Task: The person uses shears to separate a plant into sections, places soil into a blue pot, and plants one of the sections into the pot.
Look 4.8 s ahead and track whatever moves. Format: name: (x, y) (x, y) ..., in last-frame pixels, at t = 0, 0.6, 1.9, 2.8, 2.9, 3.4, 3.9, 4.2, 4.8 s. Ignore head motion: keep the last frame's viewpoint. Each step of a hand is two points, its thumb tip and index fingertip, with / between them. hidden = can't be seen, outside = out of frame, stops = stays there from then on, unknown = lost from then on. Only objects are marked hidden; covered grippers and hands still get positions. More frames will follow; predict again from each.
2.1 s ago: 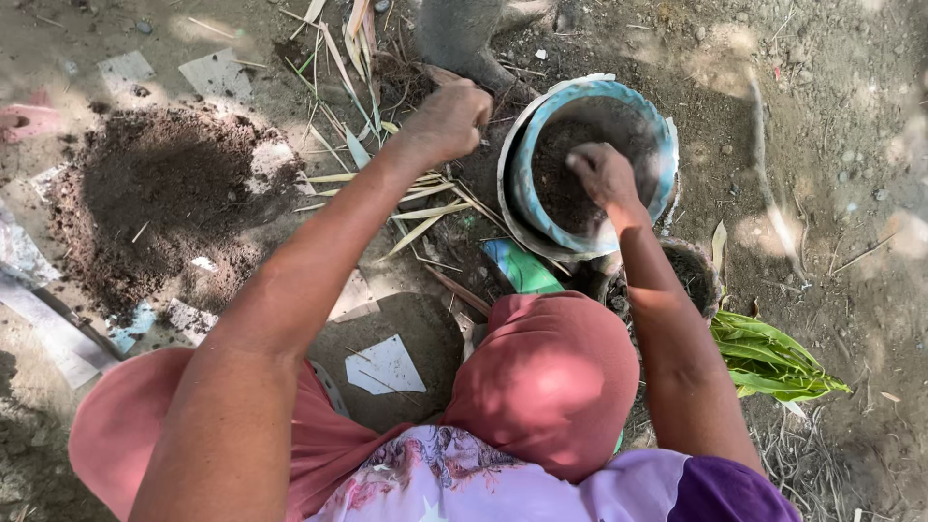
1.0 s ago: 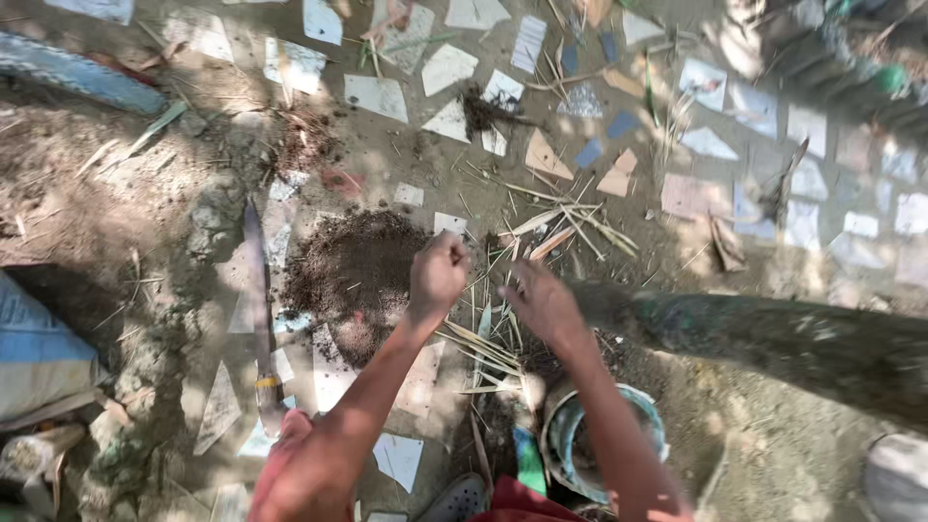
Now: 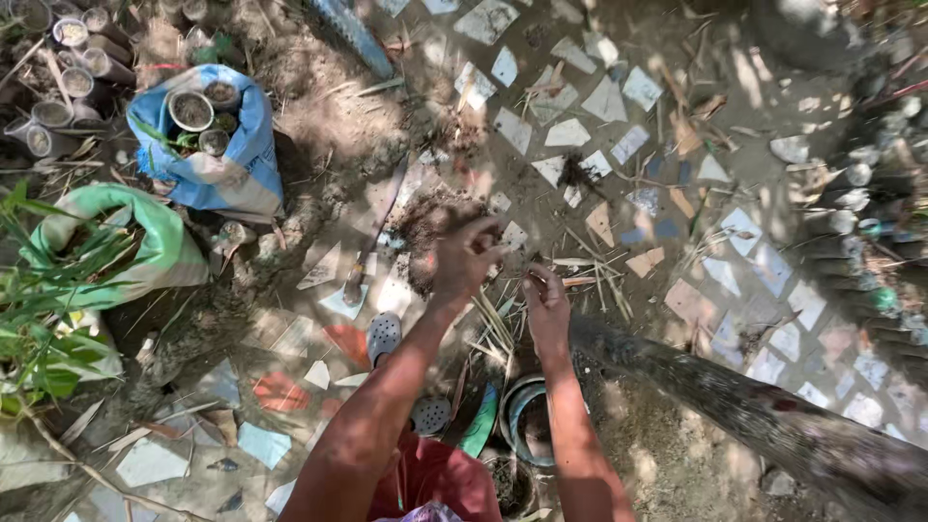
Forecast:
left hand: (502, 249)/(495, 221) (467, 176)/(458, 157) outside outside outside outside outside outside outside
right hand: (525, 283)/(530, 267) (586, 232)/(612, 211) (914, 63)/(902, 60) outside outside outside outside outside outside

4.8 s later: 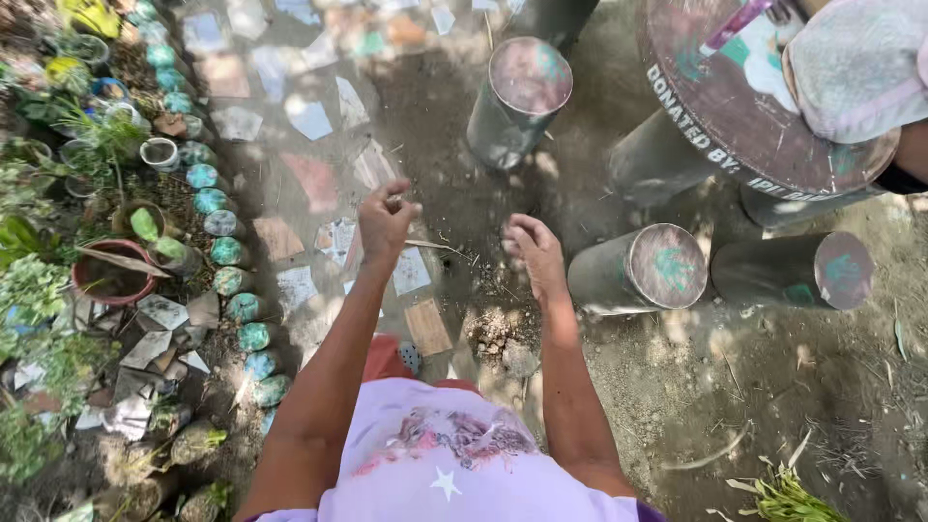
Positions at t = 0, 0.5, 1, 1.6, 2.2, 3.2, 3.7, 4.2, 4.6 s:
metal shears: (777, 12) (777, 12) (777, 12) (777, 12) (755, 3) outside outside outside outside
left hand: (413, 211)/(406, 190) (490, 78)/(485, 62) outside outside outside outside outside outside outside
right hand: (519, 240)/(515, 230) (555, 113)/(551, 109) outside outside (753, 8)/(769, 9) outside outside outside outside

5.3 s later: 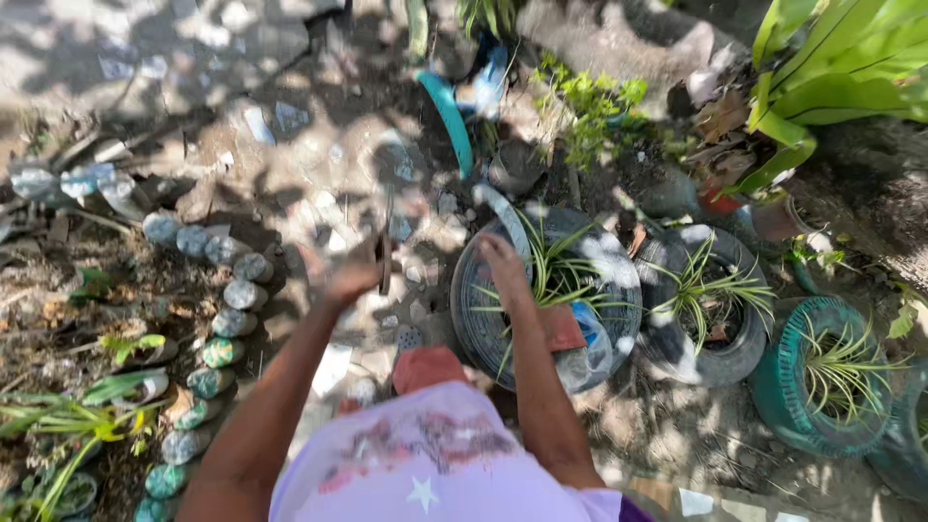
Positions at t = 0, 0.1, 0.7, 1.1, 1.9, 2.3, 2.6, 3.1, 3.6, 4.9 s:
metal shears: (386, 249) (387, 222) (343, 81) outside outside outside outside outside outside outside
left hand: (398, 265)/(391, 248) (401, 232)/(397, 218) (368, 99)/(364, 117) outside outside outside outside outside outside outside
right hand: (485, 244)/(481, 236) (491, 215)/(486, 209) (438, 91)/(433, 92) outside outside outside outside outside outside outside

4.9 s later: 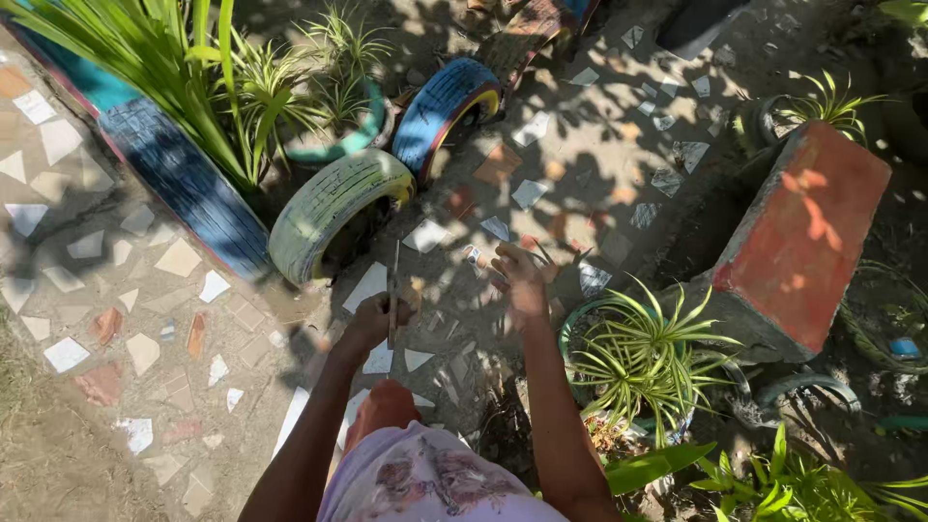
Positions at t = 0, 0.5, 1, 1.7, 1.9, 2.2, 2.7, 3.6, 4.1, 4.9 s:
metal shears: (393, 302) (508, 152) (600, 103) (699, 54) (723, 32) outside outside outside outside outside
left hand: (410, 308)/(404, 314) (520, 161)/(516, 166) (598, 114)/(592, 117) (703, 61)/(691, 66) (721, 40)/(713, 44) outside outside outside outside outside
right hand: (508, 259)/(504, 250) (609, 150)/(607, 144) (678, 109)/(676, 110) (781, 64)/(779, 68) (802, 27)/(798, 32) outside outside outside outside outside

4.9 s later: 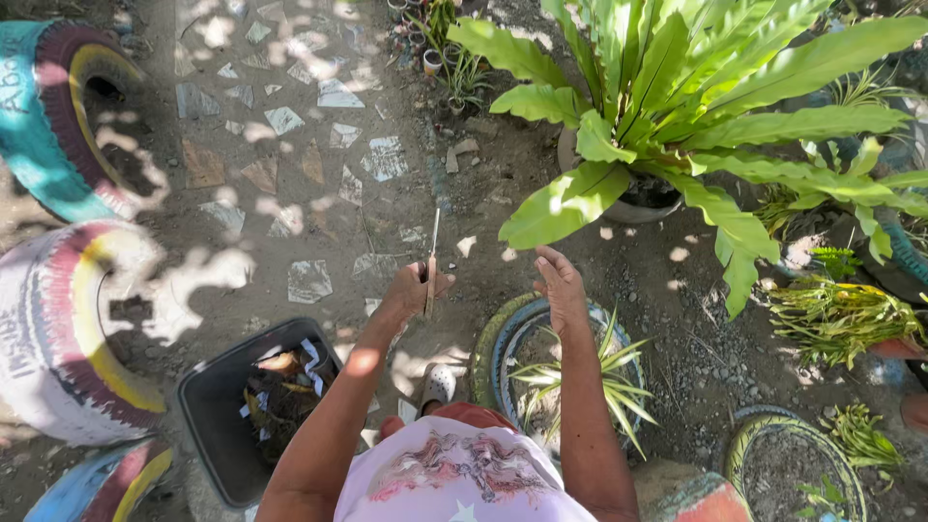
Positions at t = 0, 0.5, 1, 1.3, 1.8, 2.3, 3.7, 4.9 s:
metal shears: (432, 271) (419, 202) (303, 58) (293, 2) outside outside outside outside
left hand: (452, 275)/(439, 283) (438, 206)/(425, 213) (322, 52)/(320, 64) (310, 3)/(308, 16) outside outside outside outside
right hand: (541, 262)/(541, 249) (498, 172)/(493, 164) (355, 24)/(353, 27) outside outside outside outside outside

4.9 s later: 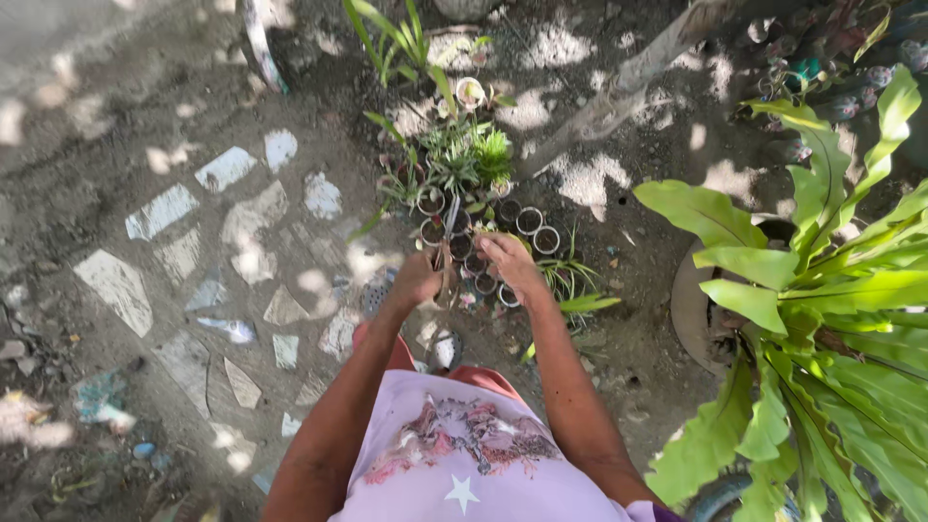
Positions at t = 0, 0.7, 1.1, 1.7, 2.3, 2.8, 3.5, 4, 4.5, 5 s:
metal shears: (445, 258) (445, 198) (460, 172) (472, 152) (477, 152) (482, 115) (539, 300) outside outside outside
small potted plant with spiky green leaves: (492, 154) (492, 154) (492, 154) (501, 153) (515, 148) (533, 140) (565, 339) outside outside outside
left hand: (454, 268)/(447, 259) (453, 205)/(442, 200) (465, 182)/(455, 174) (473, 163)/(465, 159) (479, 166)/(470, 163) (487, 131)/(486, 123) (535, 314)/(537, 314) outside outside outside
right hand: (484, 241)/(475, 238) (486, 177)/(479, 178) (521, 163)/(521, 158) (513, 162)/(513, 157) (521, 155)/(522, 151) (541, 153)/(542, 151) (545, 371)/(560, 356) outside outside outside

